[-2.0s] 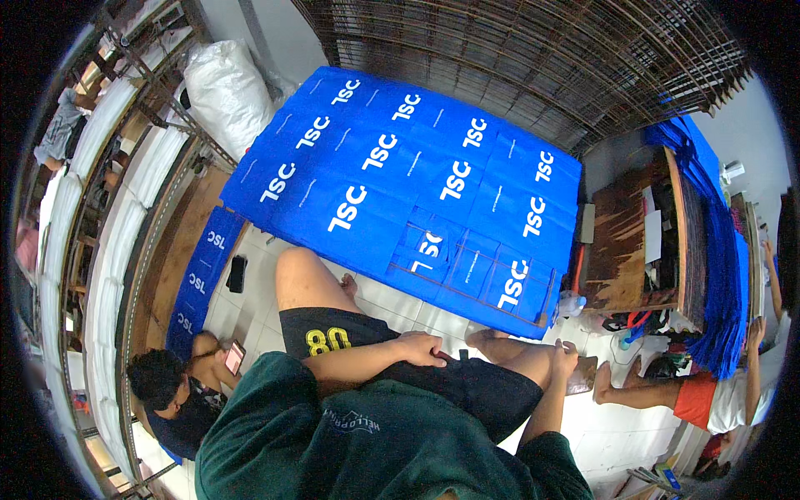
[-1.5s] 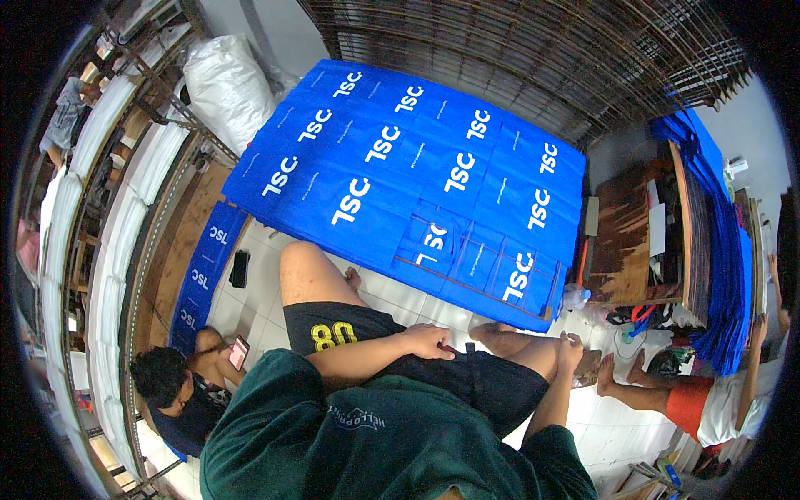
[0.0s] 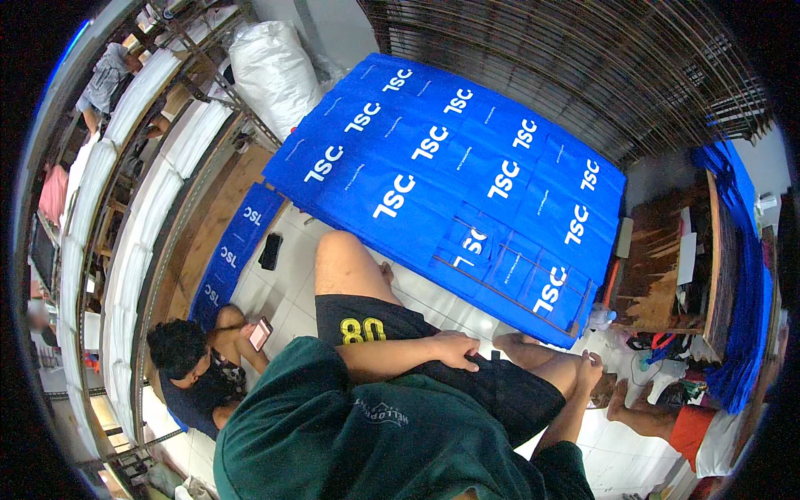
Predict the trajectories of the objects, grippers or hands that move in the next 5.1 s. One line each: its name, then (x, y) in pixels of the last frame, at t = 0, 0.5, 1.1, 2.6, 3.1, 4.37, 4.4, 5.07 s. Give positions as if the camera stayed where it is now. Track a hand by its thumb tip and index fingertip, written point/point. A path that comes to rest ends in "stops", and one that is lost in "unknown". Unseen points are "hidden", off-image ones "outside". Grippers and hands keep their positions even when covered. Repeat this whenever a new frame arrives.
left hand: (474, 372)/(468, 354) (466, 366)/(459, 350) (464, 366)/(456, 349) (466, 367)/(462, 348) (465, 367)/(461, 346) (461, 331)/(457, 319) (460, 331)/(456, 319) (449, 330)/(444, 319)
right hand: (587, 353)/(592, 355) (580, 349)/(588, 352) (579, 351)/(586, 353) (580, 350)/(586, 354) (579, 350)/(586, 353) (760, 371)/(754, 360) (761, 370)/(755, 359) (749, 359)/(755, 356)

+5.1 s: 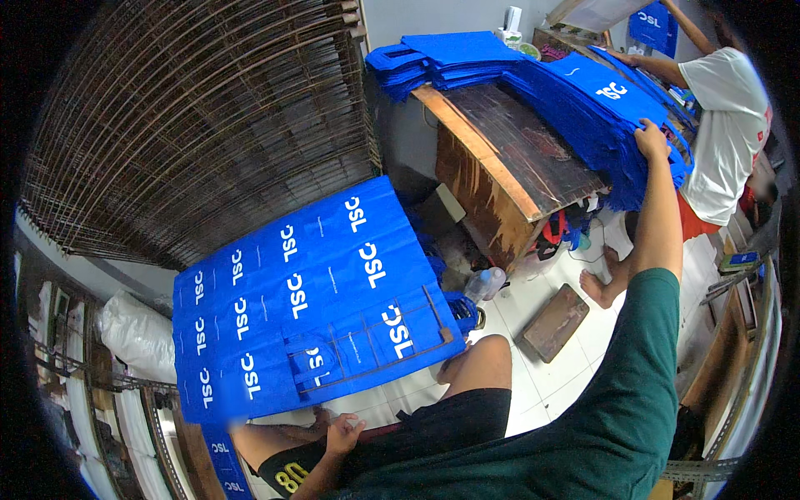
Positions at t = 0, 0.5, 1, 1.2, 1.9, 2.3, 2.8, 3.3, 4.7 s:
blue printed tote bag: (606, 90) (585, 152) (469, 350) (368, 414) (295, 342) (309, 358) (309, 357) (307, 358) (302, 362)
left hand: (364, 425)/(355, 421) (409, 403)/(402, 392) (257, 367)/(318, 341) (281, 395)/(324, 393) (273, 386)/(267, 377) (292, 396)/(286, 389) (291, 395)/(283, 387) (287, 397)/(279, 388) (370, 434)/(357, 434)

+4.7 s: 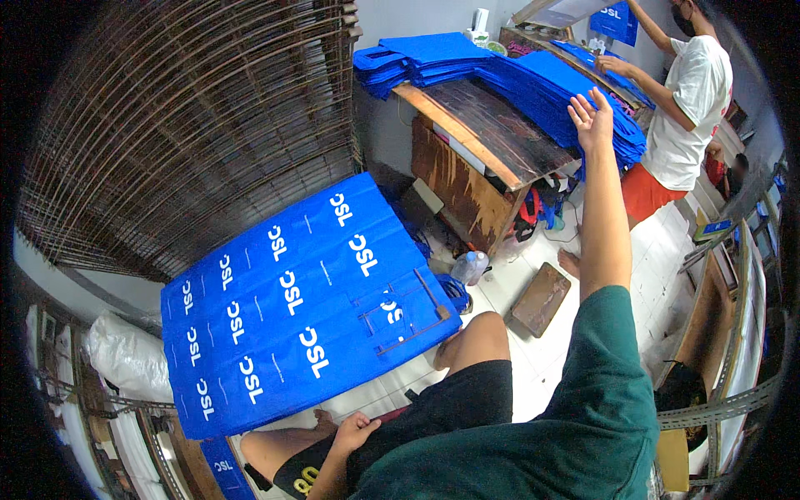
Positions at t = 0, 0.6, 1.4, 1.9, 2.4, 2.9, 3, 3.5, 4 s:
blue printed tote bag: hidden hidden (481, 222) (382, 305) (389, 317) stops
left hand: (380, 423)/(367, 426) (376, 426)/(363, 428) (368, 343)/(432, 334) (342, 368)/(315, 339) (360, 368)/(351, 360) stops
right hand: (595, 90)/(590, 90) (636, 100)/(602, 104) (577, 190)/(570, 181) (479, 272)/(475, 258) (451, 306)/(453, 299) (456, 305)/(464, 298) stops

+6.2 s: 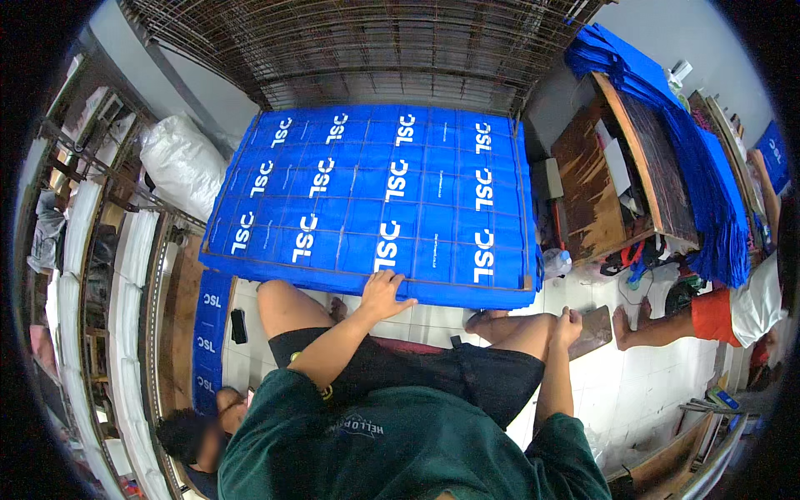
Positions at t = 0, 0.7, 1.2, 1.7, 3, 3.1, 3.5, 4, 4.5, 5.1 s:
blue printed tote bag: hidden hidden hidden hidden (768, 164) (771, 168) (227, 440) (201, 263) (191, 265) (192, 149)
left hand: (415, 303)/(402, 279) (391, 311)/(388, 288) (401, 353)/(404, 325) (420, 372)/(421, 346) (505, 301)/(515, 281) (511, 248)/(535, 255) (401, 225)/(427, 228) (328, 227)/(327, 214) (266, 260)/(262, 245) (211, 141)/(206, 129)
right hand: (567, 310)/(571, 312) (564, 311)/(569, 313) (580, 287)/(584, 284) (748, 225)/(733, 218) (699, 141)/(699, 141) (678, 146)/(680, 144) (531, 269)/(525, 256) (407, 395)/(381, 357) (431, 267)/(426, 272) (343, 139)/(345, 127)

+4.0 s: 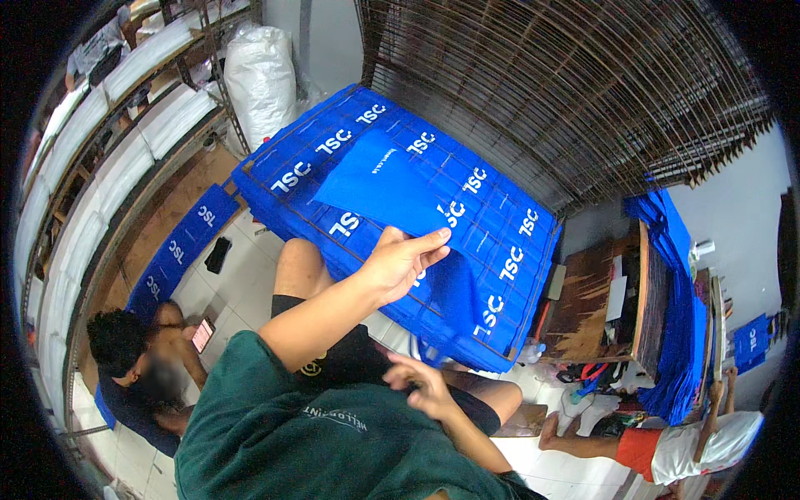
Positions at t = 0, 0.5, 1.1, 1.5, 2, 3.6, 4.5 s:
blue printed tote bag: (406, 206) (326, 200) (343, 82) (342, 84) (351, 109) (357, 104) (357, 104)
blue printed tote bag: hidden hidden hidden hidden hidden (672, 281) (684, 296)
left hand: (442, 233)/(441, 221) (353, 223)/(349, 207) (331, 80)/(331, 66) (333, 121)/(314, 125) (393, 200)/(389, 179) (388, 220)/(393, 201) (416, 317)/(425, 300)
right hand: (419, 398)/(398, 358) (452, 301)/(442, 303) (437, 158)/(442, 149) (410, 128)/(412, 125) (427, 145)/(430, 145) (589, 252)/(595, 256) (674, 330)/(684, 326)

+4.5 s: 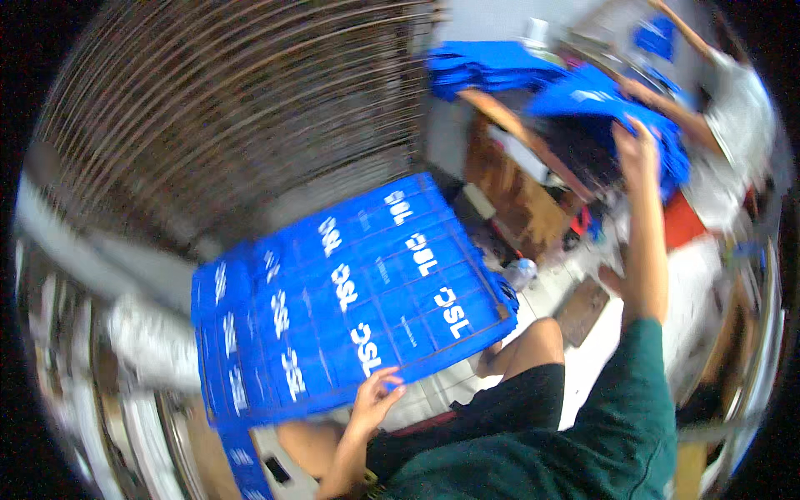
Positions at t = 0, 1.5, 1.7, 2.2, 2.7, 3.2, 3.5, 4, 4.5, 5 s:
blue printed tote bag: (590, 100) (246, 243) (265, 250) (270, 257) stops
left hand: (403, 390)/(396, 371) (220, 271)/(217, 272) (246, 281)/(235, 286) (254, 287)/(238, 290) (255, 286)/(239, 290) (257, 286)/(242, 290) (253, 289)/(233, 293) (269, 398)/(247, 379) (401, 420)/(375, 395) (443, 411)/(427, 411)
right hand: (616, 132)/(621, 118) (351, 187)/(347, 185) (348, 210)/(349, 207) (344, 209)/(351, 203) (350, 218)/(355, 212) (361, 225)/(375, 212) (365, 234)/(379, 221) (499, 264)/(506, 250) (552, 321)/(556, 318) (540, 322)/(545, 318)

